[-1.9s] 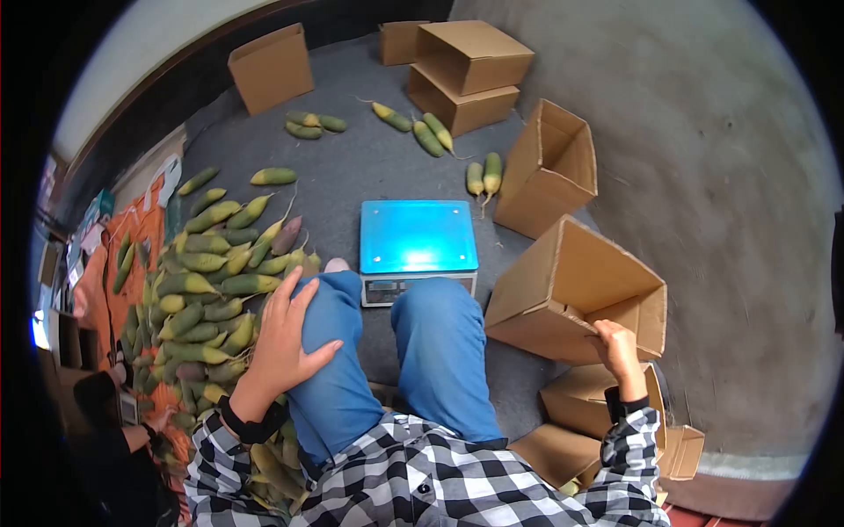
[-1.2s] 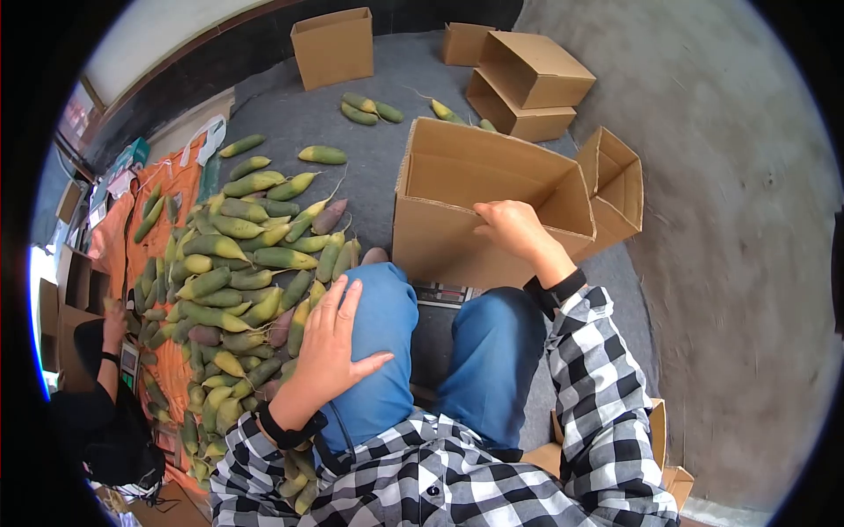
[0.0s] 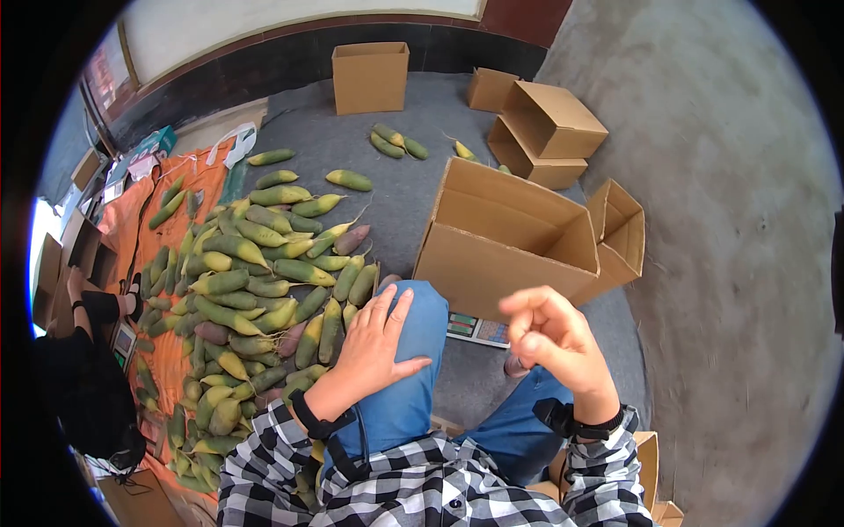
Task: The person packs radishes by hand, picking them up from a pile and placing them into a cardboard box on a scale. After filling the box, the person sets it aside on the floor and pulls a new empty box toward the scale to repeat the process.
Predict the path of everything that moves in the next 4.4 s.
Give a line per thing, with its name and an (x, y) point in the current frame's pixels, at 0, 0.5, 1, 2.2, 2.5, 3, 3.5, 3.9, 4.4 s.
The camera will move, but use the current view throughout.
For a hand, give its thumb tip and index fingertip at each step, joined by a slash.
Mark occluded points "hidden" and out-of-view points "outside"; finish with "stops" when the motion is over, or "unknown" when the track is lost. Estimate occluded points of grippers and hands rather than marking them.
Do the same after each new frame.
open cardboard box: (506, 242) (506, 242) (509, 234) (468, 245) (472, 238) (497, 232) (516, 235) (498, 235) (477, 234)
green radish: hidden hidden hidden (297, 393) (303, 379) (372, 146) hidden hidden hidden
green radish: hidden hidden hidden hidden hidden hidden hidden (330, 356) (329, 374)
left hand: (423, 362)/(407, 291) (438, 358)/(427, 287) (444, 363)/(436, 293) (298, 410)/(284, 389) (300, 399)/(285, 382) (399, 184)/(387, 147) (503, 235)/(507, 221) (334, 289)/(329, 284) (321, 391)/(319, 368)
right hand: (532, 317)/(520, 350) (541, 274)/(540, 280) (528, 267)/(533, 257) (528, 267)/(530, 257) (525, 270)/(527, 260) (525, 278)/(528, 269) (526, 280)/(531, 273) (524, 277)/(532, 270) (522, 275)/(526, 269)

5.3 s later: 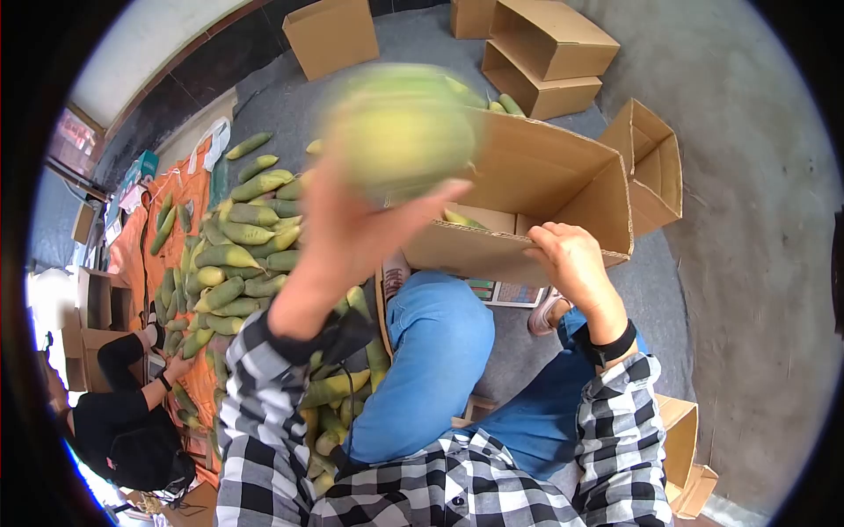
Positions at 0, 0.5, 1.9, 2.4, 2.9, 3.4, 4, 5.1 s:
open cardboard box: (527, 198) (508, 197) (517, 207) (538, 192) (537, 197) (486, 199) (495, 195) (488, 194)
long green radish: hidden hidden (261, 281) (554, 208) (528, 227) hidden hidden hidden
green radish with thin root: hidden hidden hidden hidden hidden (276, 360) (280, 262) (481, 209)
left hand: (444, 190)/(405, 90) (467, 186)/(471, 157) (250, 341)/(216, 306) (518, 214)/(537, 185) (571, 173)/(555, 160) (289, 360)/(271, 348) (269, 306)/(247, 281) (346, 379)/(345, 369)
right hand: (532, 252)/(539, 244) (530, 262)/(534, 251) (524, 261)/(540, 247) (530, 256)/(529, 250) (527, 259)/(526, 255) (515, 259)/(528, 247) (524, 256)/(534, 242) (519, 251)/(533, 237)

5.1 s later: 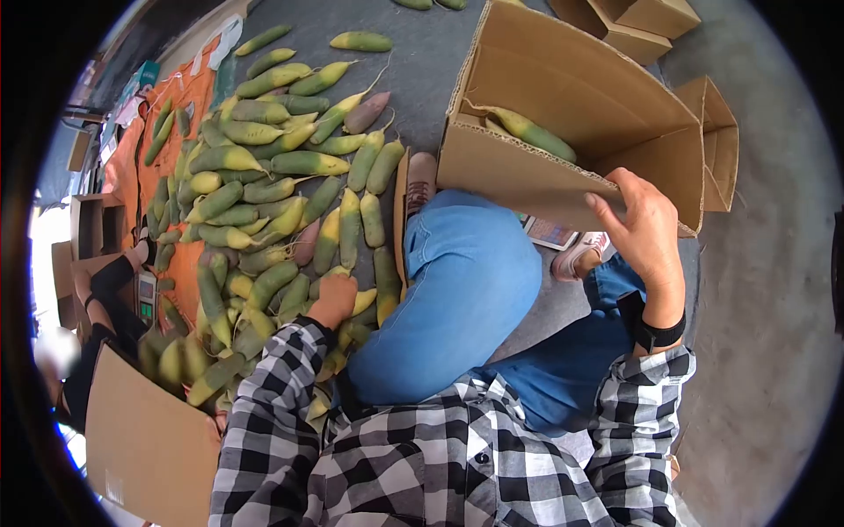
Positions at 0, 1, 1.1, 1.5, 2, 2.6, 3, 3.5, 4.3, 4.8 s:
open cardboard box: (570, 121) (576, 133) (574, 134) (586, 139) (569, 132) (555, 121) (572, 118) (577, 134) (566, 125) (565, 130)
open cardboard box: hidden hidden hidden hidden hidden (717, 285) (717, 285) (717, 285) (717, 285) (696, 343)
yellow-green radish: (351, 303) (323, 261) (263, 237) (635, 5) hidden hidden hidden hidden hidden hidden
thick green radish: hidden hidden hidden hidden hidden (264, 263) (268, 261) (215, 93) (532, 125) (532, 125)
left hand: (348, 300)/(348, 288) (324, 304)/(307, 274) (289, 260)/(264, 232) (624, 120)/(650, 47) (503, 67)/(508, 36) (260, 291)/(244, 280) (276, 287)/(258, 270) (395, 89)/outside (522, 313)/(552, 259) (511, 300)/(536, 253)
right hand: (594, 198)/(612, 187) (598, 207)/(620, 202) (597, 206)/(617, 200) (590, 206)/(612, 202) (591, 207)/(608, 199) (587, 201)/(609, 191) (588, 200)/(610, 188) (588, 208)/(612, 201) (584, 198)/(594, 189) (684, 324)/(703, 335)

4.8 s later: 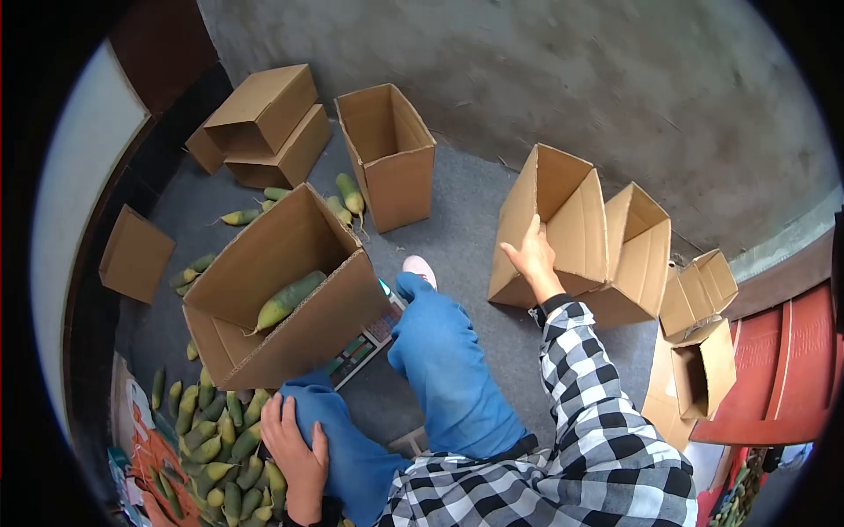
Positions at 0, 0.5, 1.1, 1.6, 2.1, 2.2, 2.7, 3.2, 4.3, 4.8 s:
open cardboard box: (283, 290) (283, 290) (283, 290) (283, 290) (283, 290) (283, 290) (278, 296) (277, 309) (286, 290) (278, 300)
open cardboard box: (550, 227) (505, 173) (452, 156) stops
open cardboard box: (630, 257) (630, 257) (609, 250) (564, 179) (519, 203) stops
green radish with long root: hidden hidden hidden hidden hidden hidden outside outside (209, 300) (284, 288)
left hand: (314, 428)/(287, 400) (308, 430)/(281, 403) (308, 427)/(282, 403) (306, 429)/(279, 406) (309, 437)/(275, 412) (314, 442)/(277, 414) outside outside (165, 315)/(157, 295) (189, 399)/(185, 379)
right hand: (509, 244)/(537, 220) (492, 200)/(496, 196) (602, 255)/(621, 258) (581, 217)/(587, 206) (378, 236)/(362, 219) (297, 315)/(270, 300) (298, 324)/(275, 305) (293, 328)/(278, 309) (311, 327)/(298, 311) (308, 325)/(303, 312)

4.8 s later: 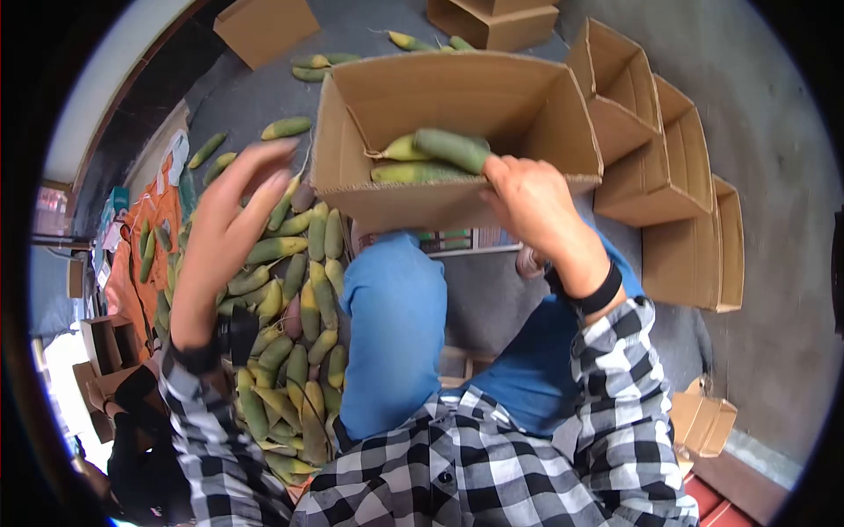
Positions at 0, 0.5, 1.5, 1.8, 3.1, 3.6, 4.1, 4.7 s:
left hand: (279, 181)/(290, 152) (316, 360)/(306, 349) (280, 409)/(263, 407) (290, 393)/(274, 393) (371, 151)/(373, 140) (315, 326)/(307, 313) (328, 319)/(324, 308) (320, 334)/(301, 300)
right hand: (489, 196)/(496, 179) (503, 144)/(516, 134) (478, 186)/(492, 154) (484, 185)/(495, 153) (493, 183)/(507, 175) (470, 213)/(488, 122) (533, 144)/(536, 119) (534, 524)/(546, 505)

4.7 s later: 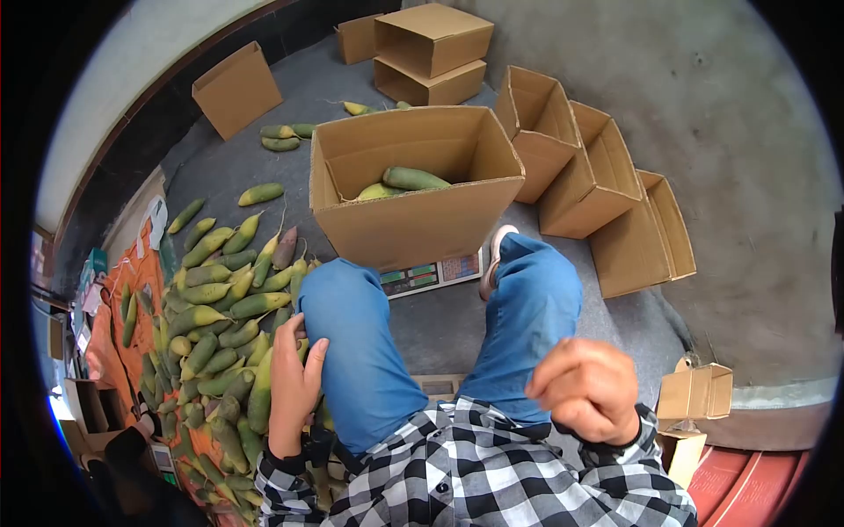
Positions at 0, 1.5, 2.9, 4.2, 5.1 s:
open cardboard box: (414, 184) (432, 181) (590, 399) stops
open cardboard box: (591, 174) (591, 174) (614, 168) (486, 159) (392, 178)
left hand: (323, 343)/(303, 317) (320, 194)/(319, 202) (389, 321)/(388, 285) (380, 332)/(370, 306) (367, 337)/(358, 306)
right hand: (540, 412)/(546, 403) (518, 165)/(520, 169) (593, 183)/(607, 182) (554, 218)/(549, 206) (473, 196)/(474, 186)

